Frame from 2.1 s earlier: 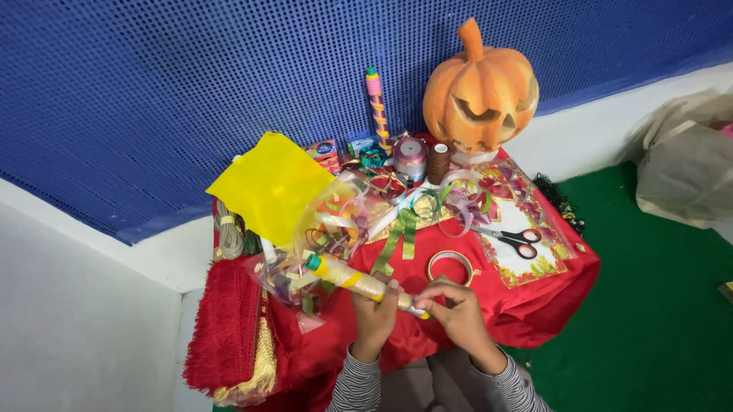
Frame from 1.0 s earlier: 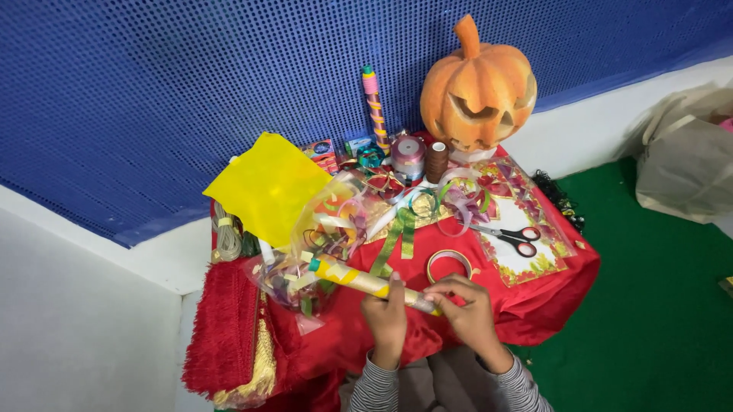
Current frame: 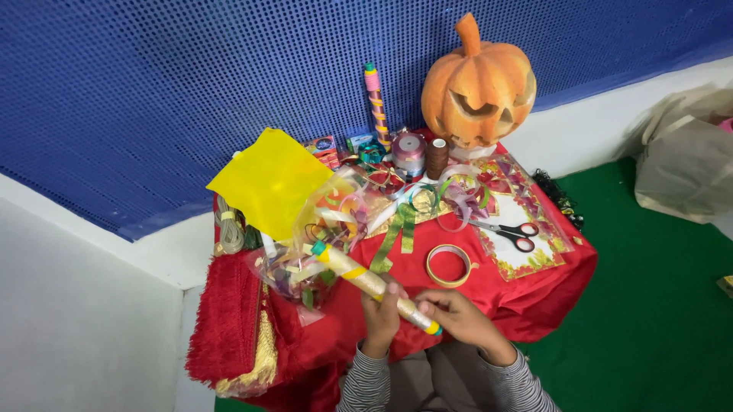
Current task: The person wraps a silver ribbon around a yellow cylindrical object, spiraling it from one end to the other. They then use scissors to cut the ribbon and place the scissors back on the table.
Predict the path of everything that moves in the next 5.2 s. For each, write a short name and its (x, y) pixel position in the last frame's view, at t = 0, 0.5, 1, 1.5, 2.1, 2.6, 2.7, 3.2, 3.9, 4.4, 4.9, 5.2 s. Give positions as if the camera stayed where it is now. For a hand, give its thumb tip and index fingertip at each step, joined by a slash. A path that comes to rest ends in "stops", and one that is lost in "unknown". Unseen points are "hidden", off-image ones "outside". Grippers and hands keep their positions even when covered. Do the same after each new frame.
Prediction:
ribbon-wrapped yellow stick with green ends: (377, 288) (385, 287) (414, 256) (400, 259) (399, 270) (429, 278) (429, 277) (422, 276) (423, 273) (447, 269) (460, 266) (460, 266)
roll of yellowish tape: (448, 265) (448, 265) (448, 265) (448, 265) (448, 265) (448, 265) (448, 265) (446, 268) (436, 297) (437, 298) hidden hidden
left hand: (394, 283)/(401, 295) (403, 284)/(408, 296) (441, 307)/(437, 298) (428, 300)/(426, 289) (416, 312)/(414, 292) (431, 325)/(428, 301) (429, 325)/(428, 304) (423, 323)/(424, 305) (418, 324)/(423, 288) (427, 315)/(422, 294) (430, 314)/(424, 305) (433, 315)/(427, 304)
right hand: (419, 305)/(412, 314) (423, 312)/(420, 327) (441, 292)/(434, 296) (449, 289)/(428, 288) (453, 284)/(440, 276) (474, 272)/(476, 249) (472, 272)/(472, 254) (472, 275)/(471, 276) (457, 295)/(455, 299) (450, 293)/(446, 295) (456, 288)/(457, 293) (457, 285)/(457, 288)

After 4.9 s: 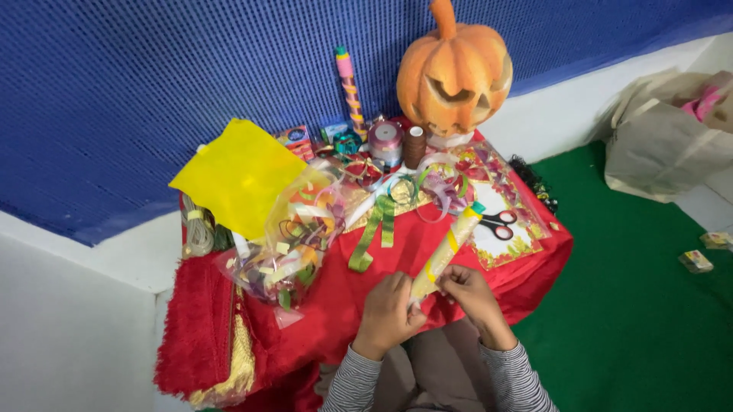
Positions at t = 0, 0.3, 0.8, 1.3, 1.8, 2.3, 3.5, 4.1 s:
ribbon-wrapped yellow stick with green ends: (442, 257) (441, 258) (454, 254) (421, 247) (397, 246) (408, 250) (404, 262) (405, 264)
roll of yellowish tape: hidden hidden hidden (414, 282) (397, 279) (403, 284) (397, 287) (396, 289)
black and red handled scissors: (486, 221) (486, 221) (486, 221) (486, 221) (483, 219) (505, 235) (425, 331) (424, 320)
left hand: (413, 308)/(406, 300) (416, 309)/(410, 298) (425, 305)/(417, 296) (403, 299)/(395, 295) (386, 301)/(378, 301) (392, 306)/(385, 299) (393, 318)/(384, 304) (393, 318)/(385, 303)
right hand: (438, 280)/(440, 284) (440, 277)/(439, 280) (445, 276)/(441, 276) (465, 253)/(460, 249) (503, 229)/(500, 218) (530, 250)/(529, 245) (423, 365)/(432, 350) (430, 348)/(422, 342)

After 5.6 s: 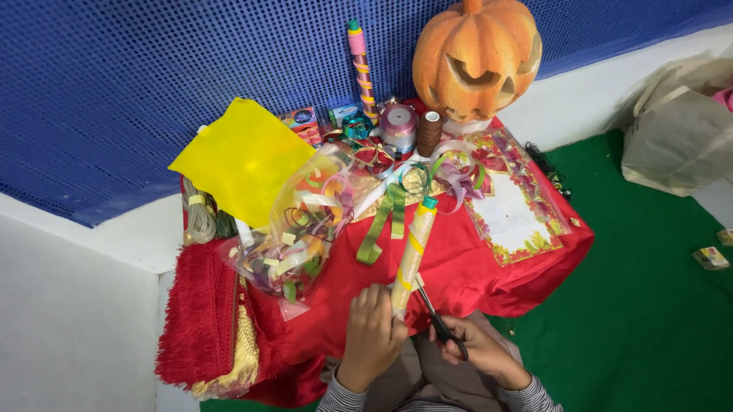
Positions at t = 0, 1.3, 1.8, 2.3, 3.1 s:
ribbon-wrapped yellow stick with green ends: (412, 259) (404, 255) (365, 265) (347, 273) (356, 277)
black and red handled scissors: (434, 316) (487, 261) (484, 256) (468, 248) (468, 248)
left hand: (396, 318)/(392, 300) (392, 314)/(385, 293) (379, 310)/(372, 281) (385, 304)/(384, 283) (396, 307)/(395, 289)
right hand: (447, 344)/(433, 340) (515, 277)/(511, 259) (500, 264)/(508, 242) (464, 250)/(467, 238) (459, 242)/(458, 239)

